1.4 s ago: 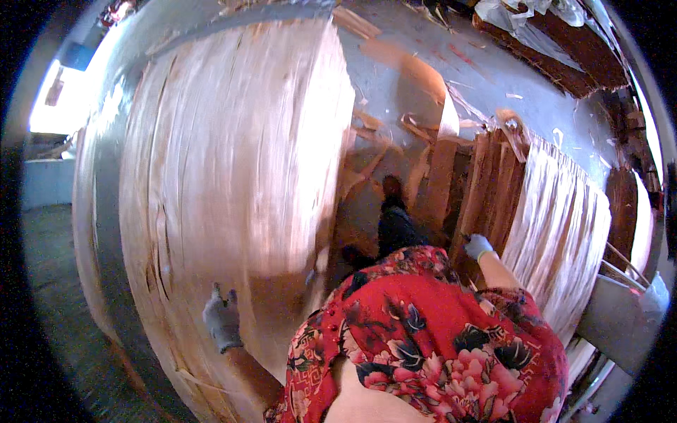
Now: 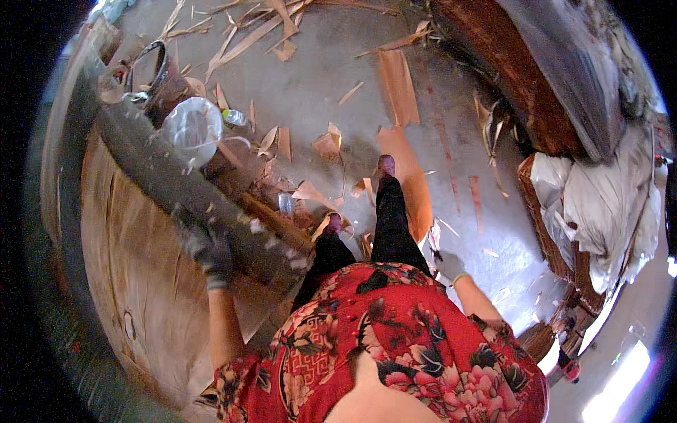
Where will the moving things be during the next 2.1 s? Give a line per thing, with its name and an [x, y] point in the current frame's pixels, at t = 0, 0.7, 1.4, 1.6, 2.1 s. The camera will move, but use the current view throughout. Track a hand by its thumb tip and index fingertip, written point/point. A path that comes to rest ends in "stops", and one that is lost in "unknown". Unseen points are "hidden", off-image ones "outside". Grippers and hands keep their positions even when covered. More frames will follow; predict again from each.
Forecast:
long wood veneer strip: [414, 190] [396, 183] [369, 132] [366, 134] [390, 136]
small black knife: [437, 257] [380, 139] [396, 139] [404, 139] [459, 171]
left hand: [215, 212]/[185, 200] [201, 280]/[178, 279] [189, 269]/[168, 265] [168, 250]/[144, 240] [431, 174]/[439, 161]
right hand: [437, 253]/[439, 251] [378, 144]/[380, 136] [392, 128]/[382, 129] [399, 130]/[389, 133] [454, 177]/[439, 177]

